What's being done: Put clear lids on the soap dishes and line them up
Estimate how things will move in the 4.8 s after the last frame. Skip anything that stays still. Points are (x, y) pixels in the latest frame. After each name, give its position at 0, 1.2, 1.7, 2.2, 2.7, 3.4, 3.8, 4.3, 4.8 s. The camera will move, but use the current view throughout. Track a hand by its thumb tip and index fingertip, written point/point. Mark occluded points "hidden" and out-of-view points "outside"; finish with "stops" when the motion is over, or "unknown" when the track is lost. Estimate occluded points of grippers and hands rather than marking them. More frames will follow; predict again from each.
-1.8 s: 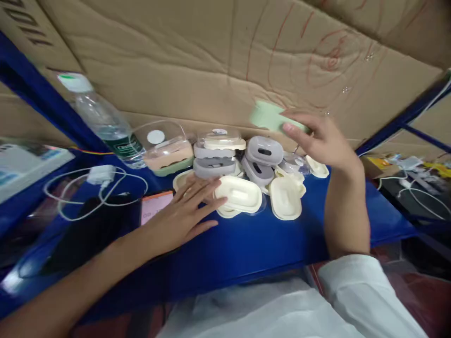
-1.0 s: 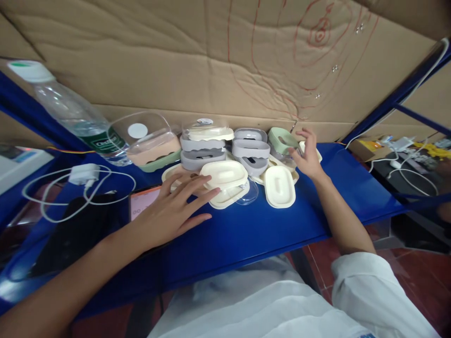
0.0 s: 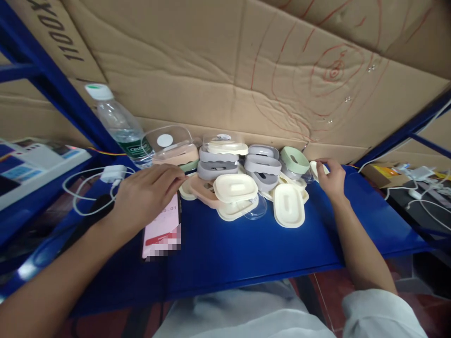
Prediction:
pink soap dish: (204, 191) (204, 191) (204, 191) (204, 191) (204, 191) (207, 188) (210, 193) stops
left hand: (183, 177)/(181, 178) (190, 186)/(198, 172) (182, 187)/(195, 166) (184, 195)/(194, 185) (185, 200)/(201, 191) (196, 202)/(203, 200) (205, 206)/(204, 201) (204, 206)/(211, 198) (204, 207)/(209, 200)

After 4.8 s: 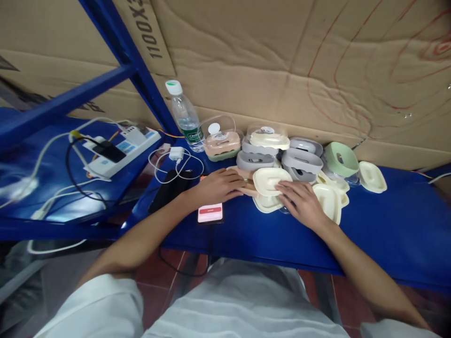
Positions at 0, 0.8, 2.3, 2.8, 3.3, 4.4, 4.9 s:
pink soap dish: (248, 184) (256, 233) (259, 230) (272, 231) (269, 231) (269, 233) (267, 229)
cream oval tray: (272, 181) (292, 218) (291, 239) (278, 250) hidden hidden hidden
left hand: (243, 193)/(247, 187) (255, 256)/(252, 244) (251, 250)/(258, 242) (264, 252)/(272, 246) (261, 250)/(266, 244) stops
right hand: (282, 197)/(275, 188) (300, 242)/(294, 237) (293, 251)/(296, 229) (290, 251)/(284, 234) (284, 253)/(278, 238) (290, 216)/(291, 201) (290, 217)/(290, 202)

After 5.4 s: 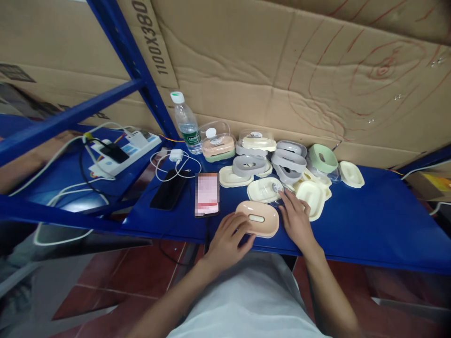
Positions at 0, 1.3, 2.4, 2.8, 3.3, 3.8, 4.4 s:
pink soap dish: (257, 219) (260, 222) (257, 228) (261, 224) (378, 206) (384, 199) (384, 199)
clear lid with sticker: (276, 191) (266, 212) (259, 226) (263, 222) (381, 203) (387, 196) (387, 196)
cream oval tray: (264, 191) (264, 191) (264, 191) (264, 191) (264, 191) (264, 191) (259, 209)
cream oval tray: (310, 199) (310, 199) (310, 199) (310, 199) (310, 199) (310, 199) (304, 212)
left hand: (252, 233)/(254, 229) (254, 236)/(253, 219) (248, 240)/(252, 218) (250, 236)/(246, 210) (248, 231)/(252, 227) (248, 231)/(253, 221) (247, 227)/(250, 218)
right hand: (282, 206)/(279, 192) (277, 224)/(271, 204) (262, 248)/(255, 226) (264, 244)/(263, 219) (370, 203)/(387, 201) (357, 201)/(362, 189) (302, 231)/(304, 224)

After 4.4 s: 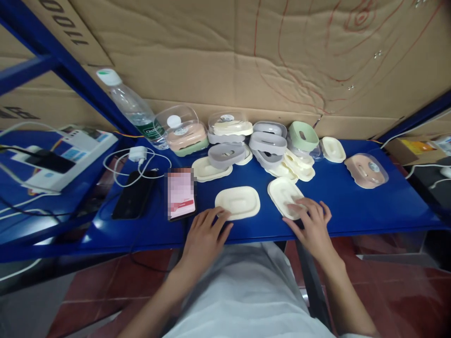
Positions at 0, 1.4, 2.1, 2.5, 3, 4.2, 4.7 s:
cream oval tray: (237, 203) (243, 216) (244, 227) hidden hidden hidden hidden
cream oval tray: (286, 197) hidden (258, 183) stops
gray soap dish: (227, 154) (231, 177) (243, 209) (247, 214) (238, 211) (242, 211) (247, 215)
clear lid with sticker: (228, 121) (228, 121) (228, 121) (228, 121) (184, 171) hidden (247, 210)
left hand: (229, 222)/(231, 213) (232, 233)/(236, 221) (233, 230)/(235, 217) (236, 235)/(239, 222) (188, 183)/(193, 182) (220, 200)/(221, 197) (224, 225)/(223, 218)
right hand: (287, 216)/(289, 208) (241, 191)/(231, 182) (250, 232)/(241, 213) (260, 237)/(250, 227) (251, 234)/(243, 222) (253, 230)/(245, 215) (253, 234)/(260, 208)

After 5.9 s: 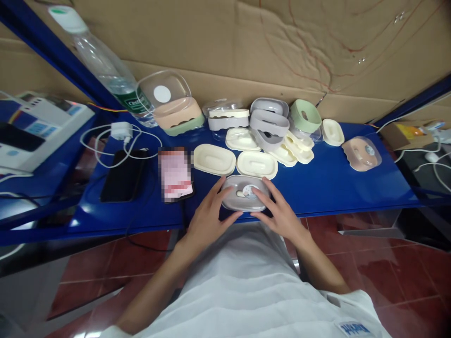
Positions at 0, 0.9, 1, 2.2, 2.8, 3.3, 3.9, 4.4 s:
cream oval tray: (256, 164) (256, 164) (256, 164) (238, 197) hidden hidden hidden hidden
gray soap dish: (245, 194) (333, 162) stops
clear lid with sticker: (245, 192) (335, 159) stops
gray soap dish: (269, 122) (269, 122) (269, 122) (250, 188) (243, 191) stops
clear lid with sticker: (225, 107) (225, 107) (225, 107) (225, 107) (225, 107) (222, 109) (249, 188) (246, 188)
left hand: (239, 211)/(233, 186) (232, 202)/(235, 186) (234, 202)/(236, 185) (235, 213)/(239, 201) (234, 208)/(235, 194) (234, 208)/(235, 194) (237, 210)/(226, 183) (234, 208)/(231, 185)
right hand: (254, 213)/(252, 188) (326, 172)/(348, 158) (324, 171)/(351, 156) (272, 209)/(261, 202) (260, 202)/(248, 192) (225, 114)/(224, 99) (269, 206)/(268, 188) (260, 207)/(256, 191)

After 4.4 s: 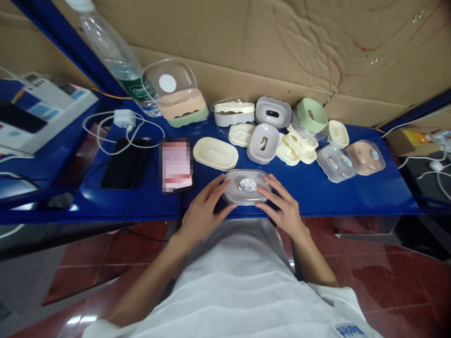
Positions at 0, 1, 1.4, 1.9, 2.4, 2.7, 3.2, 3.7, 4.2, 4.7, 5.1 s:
gray soap dish: (246, 188) (245, 185) (249, 184) (396, 190) (372, 189) (369, 182) stops
clear lid with sticker: (247, 185) (246, 182) (250, 181) (399, 187) (375, 186) (372, 179) stops
cream oval tray: (216, 153) (216, 153) (216, 153) (216, 153) (216, 153) (217, 154) (234, 165) (239, 164) (241, 175) hidden hidden
gray soap dish: (263, 144) (263, 144) (263, 144) (263, 144) (263, 144) (263, 144) (274, 144) (264, 139) (239, 156) (241, 157) (234, 159)
left hand: (234, 204)/(232, 181) (175, 184)/(173, 174) (181, 185)/(176, 169) (172, 184)/(174, 173) (177, 184)/(176, 171) (198, 171)/(208, 164) (225, 176)/(232, 170) (229, 176)/(235, 176) (230, 171)/(238, 169) (227, 172)/(234, 170) (207, 131)/(202, 111)
right hand: (259, 205)/(257, 188) (258, 203)/(256, 184) (258, 201)/(260, 180) (362, 196)/(413, 199) (354, 195)/(385, 192) (353, 184)/(381, 169) (253, 159)/(255, 141) (264, 156)/(255, 151) (247, 176)/(239, 171) (241, 181)/(234, 171) (245, 175)/(236, 164)

